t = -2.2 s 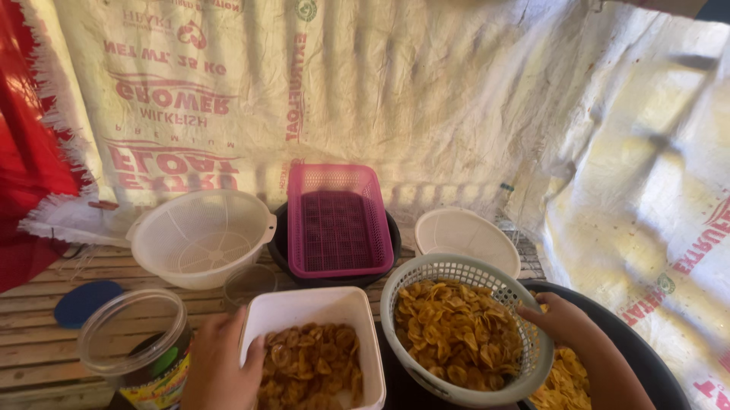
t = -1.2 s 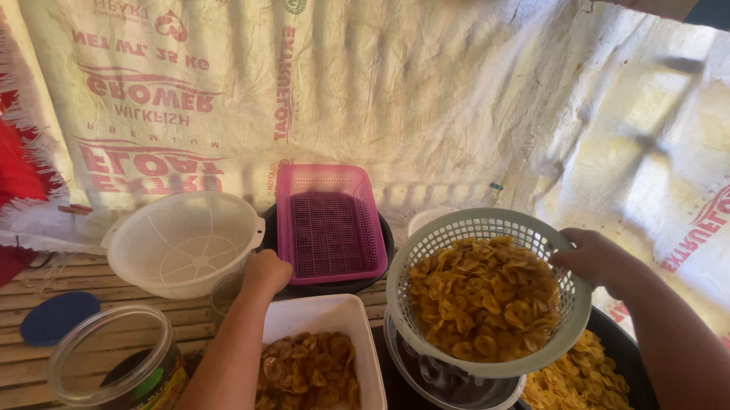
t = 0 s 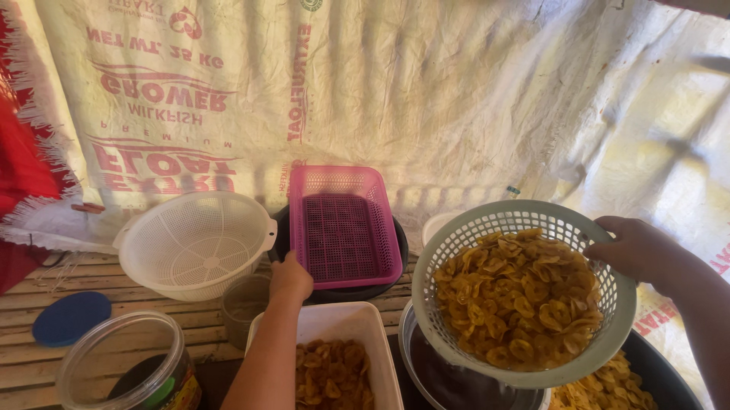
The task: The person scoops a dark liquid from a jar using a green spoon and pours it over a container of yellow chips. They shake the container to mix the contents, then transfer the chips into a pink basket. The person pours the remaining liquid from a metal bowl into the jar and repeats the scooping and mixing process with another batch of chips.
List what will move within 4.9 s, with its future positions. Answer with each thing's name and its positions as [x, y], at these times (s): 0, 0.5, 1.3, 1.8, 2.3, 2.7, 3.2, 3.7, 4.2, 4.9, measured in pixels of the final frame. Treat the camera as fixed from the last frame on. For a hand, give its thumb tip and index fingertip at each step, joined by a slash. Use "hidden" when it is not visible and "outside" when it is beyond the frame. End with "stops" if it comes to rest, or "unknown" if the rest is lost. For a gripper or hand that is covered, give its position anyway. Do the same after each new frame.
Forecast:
light blue round colander: [522, 293] [520, 293] [518, 290] [526, 286] [521, 278] [451, 211] [430, 188] [386, 174] [369, 149] [383, 169]
pink rectangular basket: [343, 227] [342, 227] [356, 244] [357, 244] [358, 244] [352, 241] [355, 243] [357, 244] stops
small black basin: [340, 253] [339, 253] [348, 263] [351, 265] [351, 263] [351, 261] [354, 264] stops
left hand: [301, 272]/[292, 251] [306, 280]/[302, 281] [315, 289]/[315, 295] [318, 285]/[301, 288] [316, 286]/[308, 284] [315, 285]/[319, 274] [313, 293]/[318, 274] [310, 292]/[319, 272] [311, 295]/[319, 274] [312, 293]/[323, 280]
right hand: [589, 254]/[592, 231] [586, 256]/[589, 236] [586, 254]/[587, 231] [594, 252]/[594, 234] [588, 247]/[589, 226] [492, 181]/[511, 161] [457, 161]/[467, 138] [413, 159]/[414, 133] [385, 173]/[374, 142] [424, 201]/[408, 185]

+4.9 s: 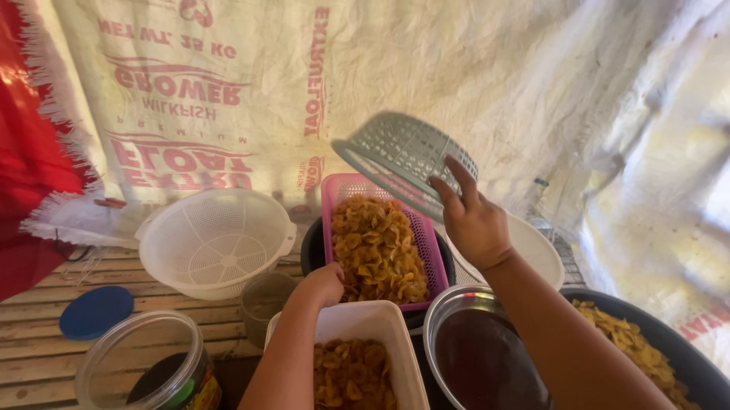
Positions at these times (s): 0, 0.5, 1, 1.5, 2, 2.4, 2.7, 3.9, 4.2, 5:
light blue round colander: [405, 163] [447, 167] [328, 153] [156, 170] [3, 176] outside outside outside outside outside
pink rectangular basket: [381, 241] [375, 264] stops
small black basin: [378, 263] [372, 301] stops
stainless steel bowl: [493, 354] [493, 354] [496, 365] [508, 344] [486, 256] [365, 248] [298, 254] [236, 249] [227, 242] [174, 217]
left hand: [331, 291]/[341, 278] [377, 223]/[371, 233] [272, 212]/[271, 194] [104, 258]/[96, 225] [10, 297]/outside outside [2, 358]/outside [0, 365]/outside outside outside
right hand: [450, 197]/[433, 179] [504, 203]/[526, 176] [556, 353]/[571, 367] [567, 367]/[562, 358] [555, 263]/[546, 261] [440, 241]/[433, 235] [385, 232]/[380, 228] [328, 205]/[331, 197] [323, 193]/[328, 185] [293, 169]/[298, 150]

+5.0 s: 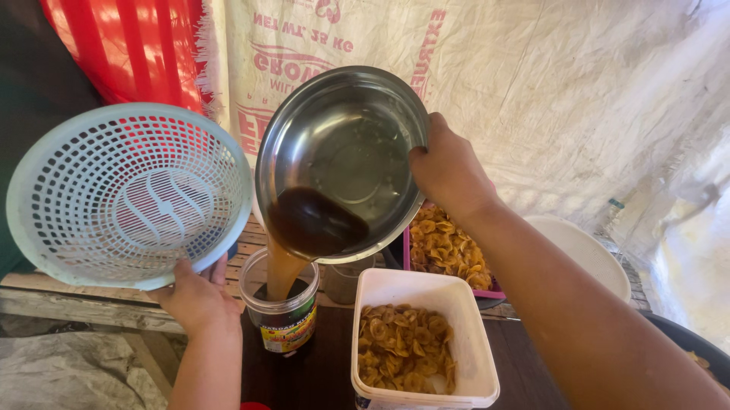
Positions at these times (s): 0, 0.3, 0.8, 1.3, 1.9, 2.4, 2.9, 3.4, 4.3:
light blue round colander: [130, 196] [127, 201] [127, 210] [119, 214] [118, 210] [133, 194] [322, 126] [570, 314] [580, 368]
stainless steel bowl: [344, 165] [331, 152] [285, 152] [247, 199] [253, 200] [343, 198] [532, 299] [557, 394] outside
white square cracker tub: [422, 341] [422, 341] [422, 341] [422, 341] [422, 341] [422, 341] [422, 341] [422, 341] [409, 359]
left hand: [181, 262]/[148, 268] [179, 266]/[146, 269] [175, 272]/[142, 273] [176, 272]/[149, 270] [174, 268]/[145, 268] [154, 260]/[121, 258] [269, 221]/[268, 192] [500, 328]/[485, 313] [335, 344]/[326, 308]
right hand: [419, 147]/[421, 134] [411, 140]/[416, 108] [386, 177]/[389, 125] [362, 226]/[353, 175] [365, 225]/[359, 177] [411, 218]/[419, 191] [603, 330]/[592, 318] [635, 390]/[603, 393] [447, 396]/[440, 364]

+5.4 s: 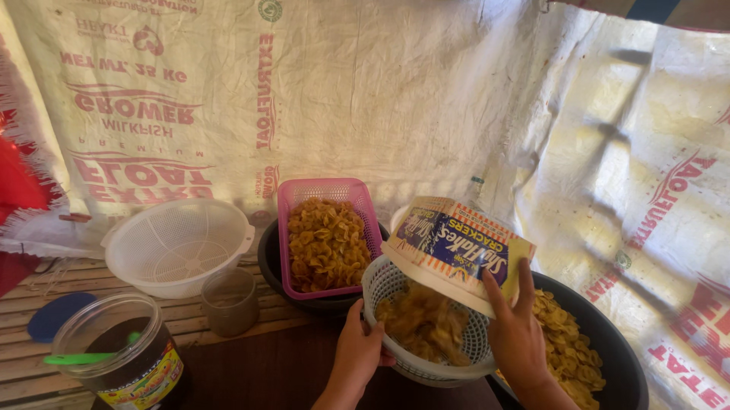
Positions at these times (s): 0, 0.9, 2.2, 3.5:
white square cracker tub: [459, 253] [475, 274] [488, 271] [494, 250]
left hand: [379, 323]/[364, 305] [377, 329]/[365, 304] [375, 323]/[362, 300] [367, 302]/[351, 280]
right hand: [503, 321]/[486, 271] [529, 330]/[523, 296] [543, 332]/[537, 290] [538, 312]/[555, 262]

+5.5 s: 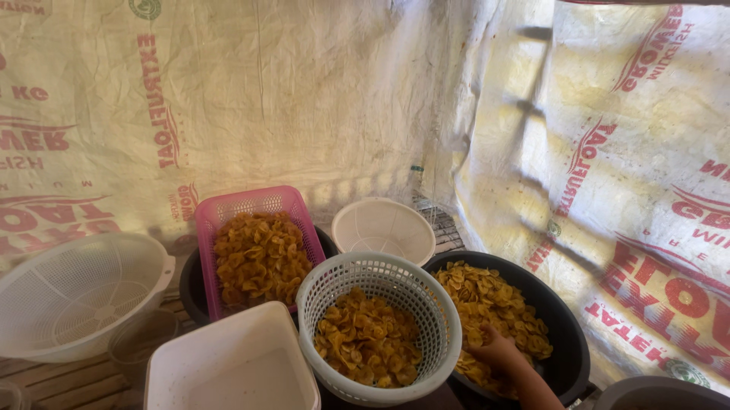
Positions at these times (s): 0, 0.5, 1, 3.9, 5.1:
white square cracker tub: hidden hidden [237, 369] hidden outside
right hand: [464, 343]/[487, 321] [473, 338]/[483, 318] [504, 296]/[509, 287] [486, 294]/[491, 289] [172, 380]/[178, 357]

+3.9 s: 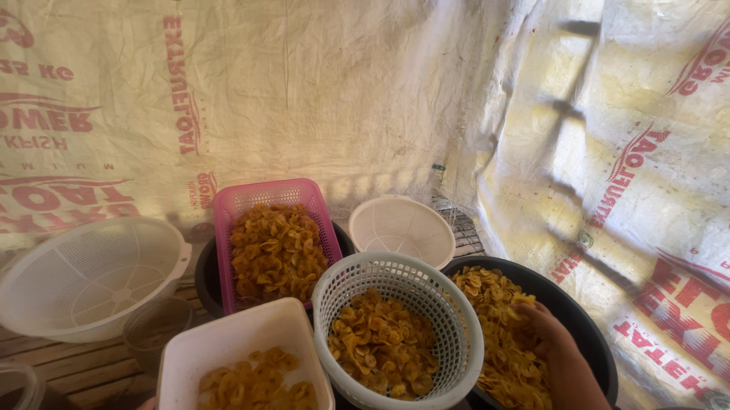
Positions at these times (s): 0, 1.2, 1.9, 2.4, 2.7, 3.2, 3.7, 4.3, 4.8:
clear plastic jar with label: [21, 389] [21, 389] outside outside outside outside outside outside outside
green plastic scoop: hidden outside outside outside [43, 399] [112, 386] [144, 359] [155, 346] [257, 329]
right hand: [517, 304]/[522, 299] [197, 369]/[204, 346] outside outside [56, 375]/[38, 370] [116, 353]/[118, 357] [206, 321]/[202, 327] [226, 311]/[219, 318] [315, 303]/[308, 309]

